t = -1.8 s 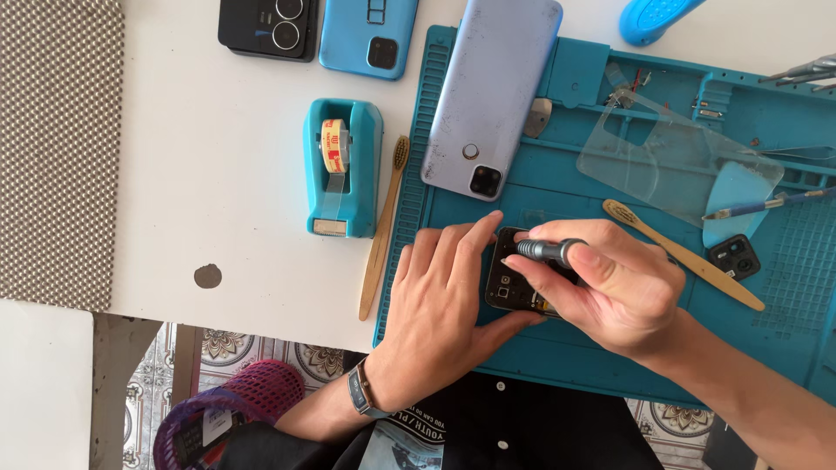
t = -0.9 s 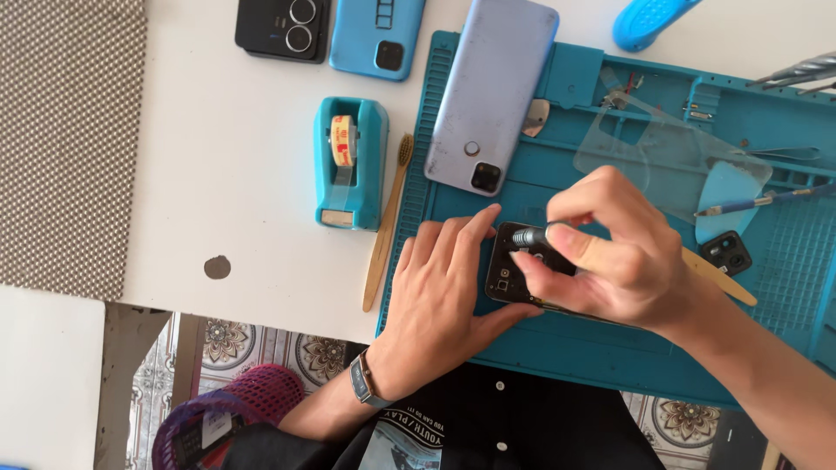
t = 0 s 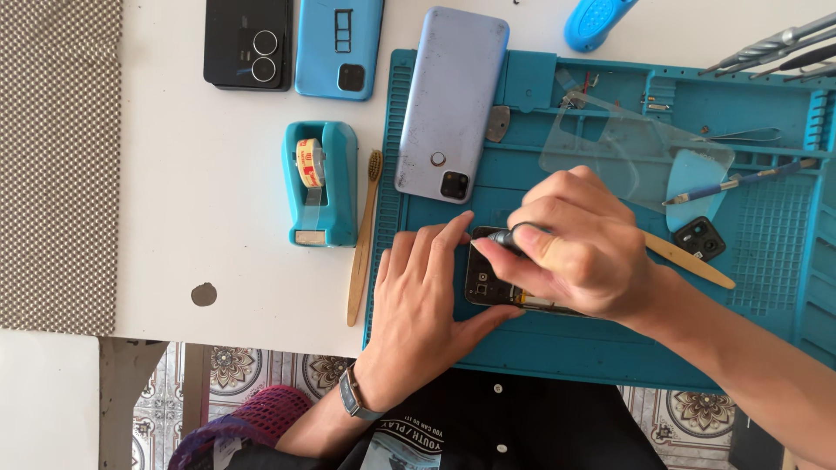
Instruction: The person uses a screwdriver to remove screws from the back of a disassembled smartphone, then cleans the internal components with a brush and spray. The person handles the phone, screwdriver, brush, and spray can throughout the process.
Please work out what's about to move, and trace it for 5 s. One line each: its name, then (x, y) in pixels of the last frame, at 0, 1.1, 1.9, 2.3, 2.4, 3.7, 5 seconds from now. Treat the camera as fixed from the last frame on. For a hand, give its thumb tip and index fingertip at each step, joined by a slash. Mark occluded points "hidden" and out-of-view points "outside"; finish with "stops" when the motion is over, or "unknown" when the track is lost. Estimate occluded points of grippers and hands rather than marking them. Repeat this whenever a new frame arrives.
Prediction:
gray metal precision screwdriver: (509, 239) (505, 236) (512, 236) (515, 219) (525, 213) (567, 223) (555, 236)
left hand: (515, 313)/(461, 212) (516, 312)/(465, 211) (517, 314)/(466, 213) (517, 307)/(473, 223) (513, 301)/(473, 226) (484, 279)/(464, 227) (481, 281)/(465, 234)
right hand: (478, 253)/(521, 234) (477, 254)/(516, 229) (480, 272)/(521, 219) (502, 238)/(540, 192) (511, 229)/(561, 180) (546, 241)/(603, 207) (552, 251)/(587, 224)

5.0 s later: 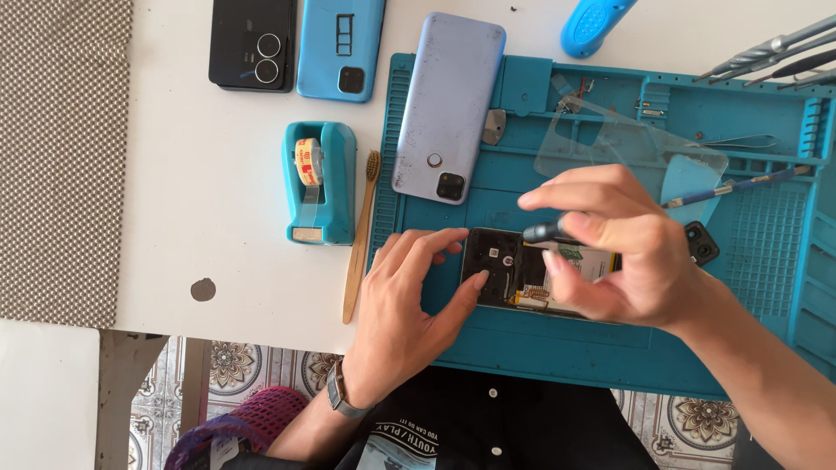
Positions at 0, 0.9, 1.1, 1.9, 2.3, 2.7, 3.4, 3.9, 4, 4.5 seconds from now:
gray metal precision screwdriver: (549, 231) (550, 226) (553, 224) (549, 234) (550, 225) (538, 244) (554, 242) (555, 245) (554, 248) (551, 259)
left hand: (478, 279)/(463, 232) (498, 296)/(456, 218) (516, 344)/(467, 222) (517, 346)/(469, 226) (517, 342)/(468, 226) (494, 298)/(482, 271) (460, 255)/(463, 241) (448, 258)/(454, 234) (464, 272)/(463, 242) (449, 258)/(458, 238)
right hand: (547, 248)/(578, 218) (547, 251)/(585, 215) (530, 236)/(570, 219) (553, 246)/(588, 229) (538, 240)/(569, 224) (548, 257)/(605, 210) (540, 257)/(585, 230) (540, 258)/(587, 234) (537, 261)/(583, 237) (519, 258)/(575, 260)

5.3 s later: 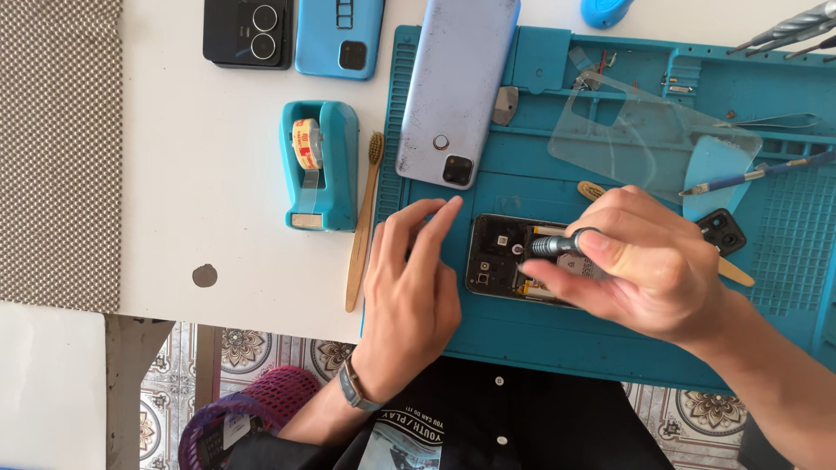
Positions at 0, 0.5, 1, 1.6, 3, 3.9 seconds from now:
left hand: (433, 264)/(450, 203) (415, 256)/(450, 218) (413, 260)/(451, 222) (416, 263)/(453, 231) (500, 295)/(484, 245) (497, 291)/(481, 247)
right hand: (525, 275)/(584, 234) (540, 263)/(597, 235) (565, 255)/(603, 248) (523, 284)/(579, 253) (533, 243)/(595, 226) (534, 248)/(589, 228)

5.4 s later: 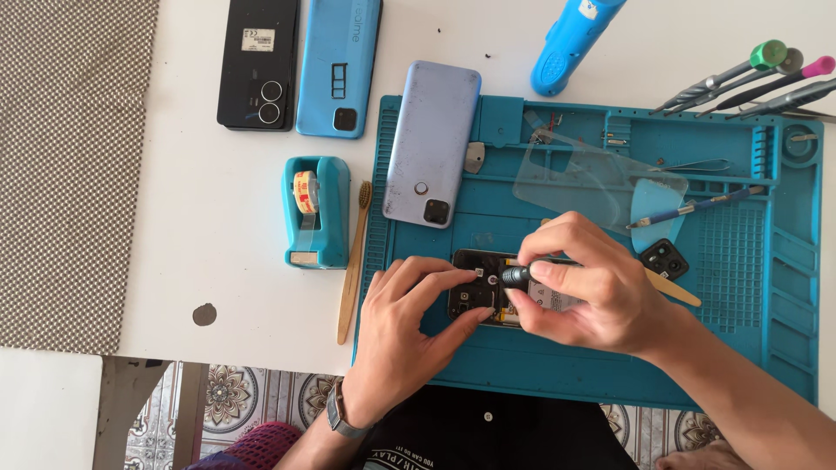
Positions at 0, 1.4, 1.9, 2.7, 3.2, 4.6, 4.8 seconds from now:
gray metal precision screwdriver: (520, 275) (529, 263) (536, 261) (535, 263) (516, 296) (519, 304) (518, 306)
left hand: (484, 313)/(468, 273) (465, 293)/(460, 279) (436, 272)/(440, 248) (398, 261)/(401, 227) (411, 273)/(424, 250) (420, 274)/(435, 264) (421, 274)/(436, 264)
right hand: (509, 294)/(542, 266) (535, 282)/(584, 237) (535, 278)/(580, 230) (534, 278)/(575, 233) (510, 315)/(529, 282) (494, 318)/(533, 295) (494, 316)/(529, 301)

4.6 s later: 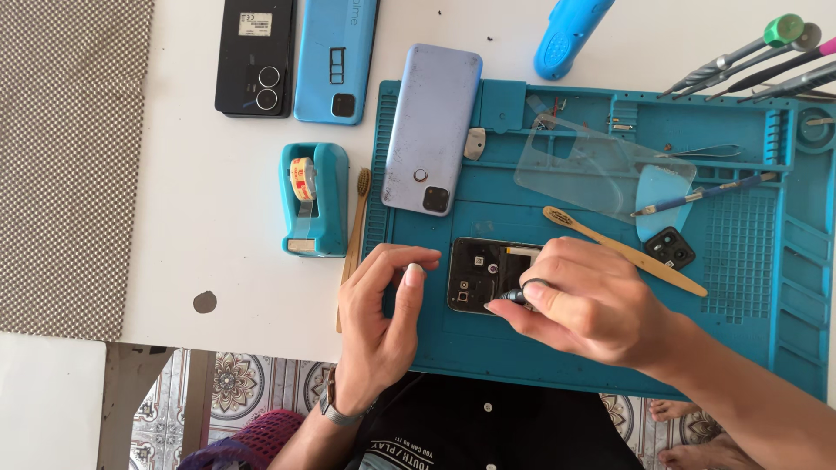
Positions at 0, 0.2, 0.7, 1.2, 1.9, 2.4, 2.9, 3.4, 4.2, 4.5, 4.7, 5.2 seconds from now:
gray metal precision screwdriver: (517, 296) (515, 298) (517, 298) (511, 302) (510, 300) (515, 298) (522, 283) (534, 266) (480, 297) (466, 303) (457, 305) (457, 291)
left hand: (416, 265)/(432, 255) (417, 265)/(433, 255) (420, 266)/(433, 258) (423, 268)/(434, 261) (428, 271)/(435, 261) (430, 272)/(438, 262) (446, 284)/(446, 267) (466, 297)/(461, 283) (416, 259)/(428, 250) stops
right hand: (492, 310)/(530, 288) (491, 308)/(526, 293) (495, 318)/(520, 293) (530, 317)/(543, 305) (523, 320)/(544, 299) (494, 328)/(521, 293) (511, 301)/(546, 263) (537, 281)/(579, 234) (469, 321)/(497, 297) (437, 314)/(464, 307) (446, 330)/(450, 312) (450, 321)/(461, 299)

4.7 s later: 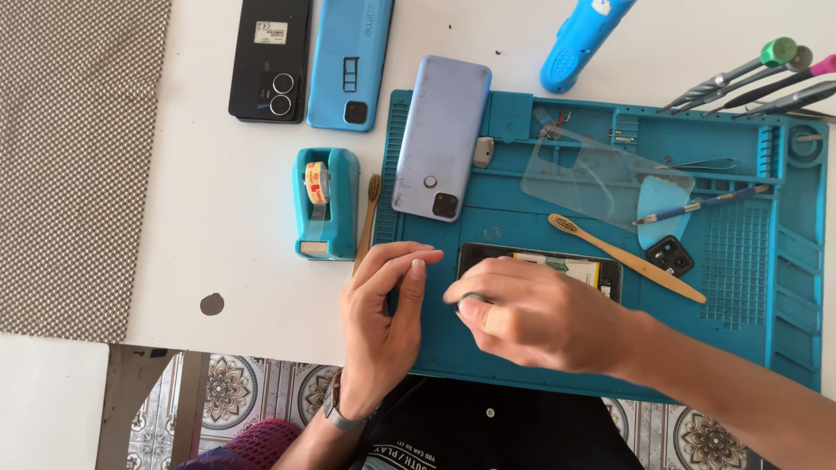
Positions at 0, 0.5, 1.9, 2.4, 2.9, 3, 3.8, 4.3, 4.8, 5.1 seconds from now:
gray metal precision screwdriver: (468, 302) (468, 289) (473, 285) (473, 298) (479, 292) (478, 284) (474, 304) (473, 304) (470, 297) (469, 305)
right hand: (456, 328)/(463, 307) (459, 320)/(474, 294) (454, 323)/(478, 302) (472, 321)/(480, 315) (452, 320)/(489, 293) (453, 306)/(487, 287) (484, 333)/(501, 323) (462, 329)/(487, 322) (445, 319)/(473, 306) (451, 345)/(474, 316)

